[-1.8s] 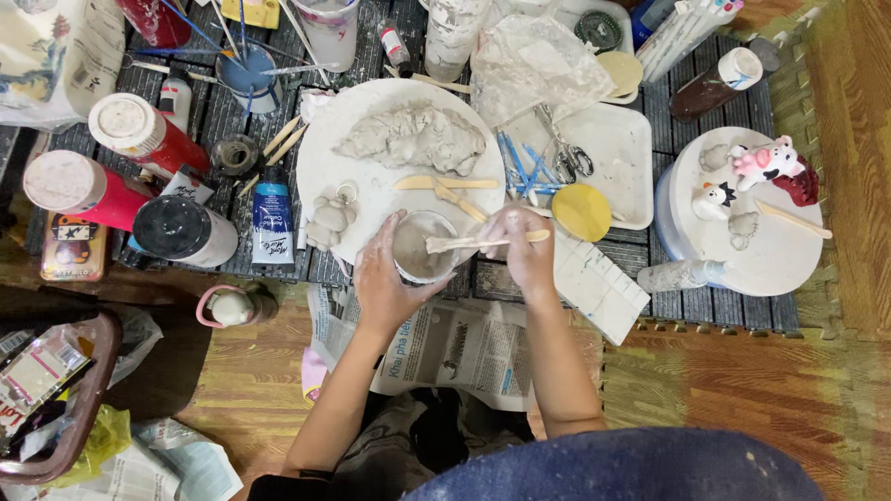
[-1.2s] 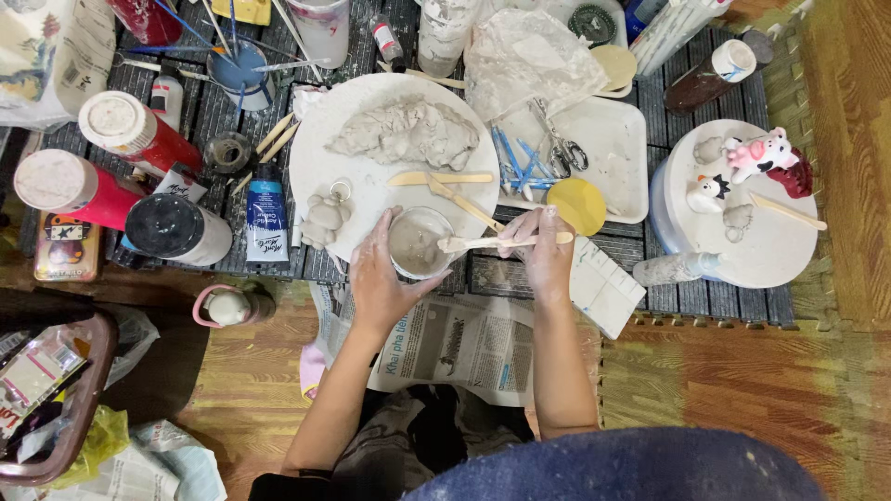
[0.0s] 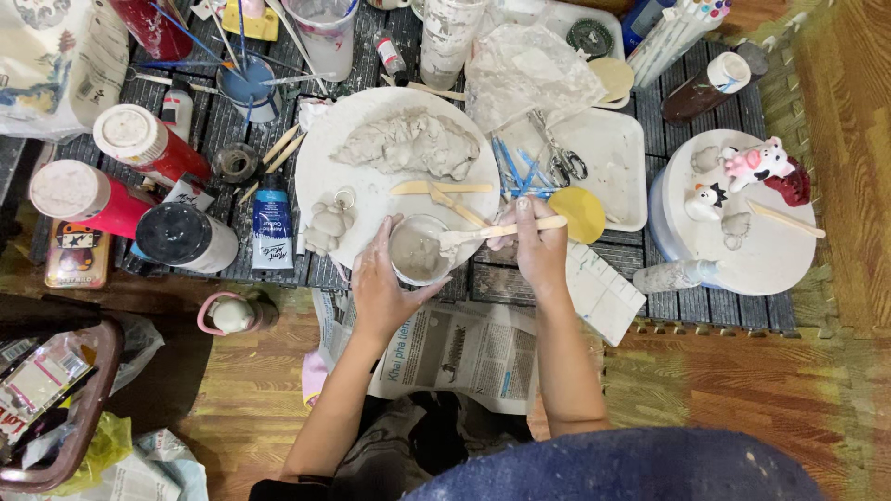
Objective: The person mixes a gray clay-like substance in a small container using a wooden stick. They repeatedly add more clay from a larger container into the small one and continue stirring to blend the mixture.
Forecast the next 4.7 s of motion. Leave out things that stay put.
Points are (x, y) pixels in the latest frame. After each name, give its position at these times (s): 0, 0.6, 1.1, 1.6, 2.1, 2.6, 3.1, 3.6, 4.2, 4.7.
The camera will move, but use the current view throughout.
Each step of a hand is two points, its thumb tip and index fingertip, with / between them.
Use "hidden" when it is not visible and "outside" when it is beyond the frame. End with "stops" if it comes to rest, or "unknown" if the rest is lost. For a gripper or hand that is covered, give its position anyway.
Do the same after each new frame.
wooden stirring stick: (503, 231) (512, 250) (493, 282) (502, 260) (495, 278) (483, 251) (482, 265) (478, 241) (476, 242) (486, 241)
left hand: (444, 280)/(384, 218) (443, 282)/(380, 219) (443, 280)/(381, 220) (443, 281)/(382, 222) (444, 282)/(384, 221) (447, 282)/(386, 223) (456, 278)/(402, 224) stops
right hand: (524, 200)/(507, 220) (524, 243)/(515, 246) (516, 282)/(500, 280) (510, 251)/(505, 262) (496, 273)/(494, 274) (464, 250)/(477, 244) (483, 235)/(479, 255) (482, 242)/(483, 234) (478, 242)/(481, 238) (507, 233)/(504, 233)

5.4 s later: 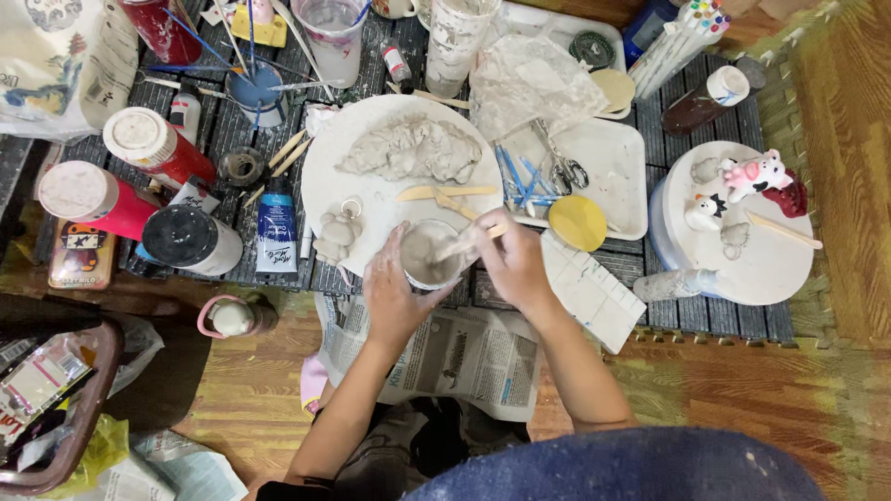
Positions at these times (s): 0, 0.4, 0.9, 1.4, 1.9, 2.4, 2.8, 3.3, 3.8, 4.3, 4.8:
wooden stirring stick: (469, 244) (457, 242) (465, 246) (468, 244) (461, 249) (461, 246) (486, 238) (513, 239) (527, 243) (511, 261) (514, 258)
right hand: (471, 235)/(470, 236) (468, 233)/(467, 233) (477, 232)/(470, 230) (473, 225)/(463, 230) (467, 229)/(460, 237) (471, 231)/(458, 242) (503, 230)/(497, 232) (542, 220)/(529, 227) (567, 233)/(562, 226) (552, 249)/(536, 250) (535, 258)/(536, 255)

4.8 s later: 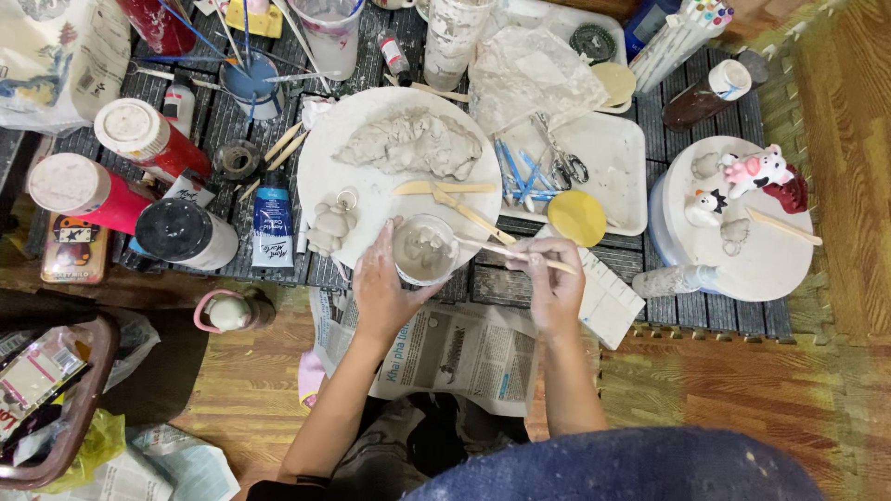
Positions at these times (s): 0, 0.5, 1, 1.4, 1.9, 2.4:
wooden stirring stick: (514, 255) (517, 241) (514, 231) (508, 259) (535, 285) (511, 263)
right hand: (534, 255)/(535, 251) (535, 249)/(540, 239) (545, 230)/(538, 228) (536, 272)/(533, 267) (576, 289)/(561, 287) (547, 277)/(533, 269)

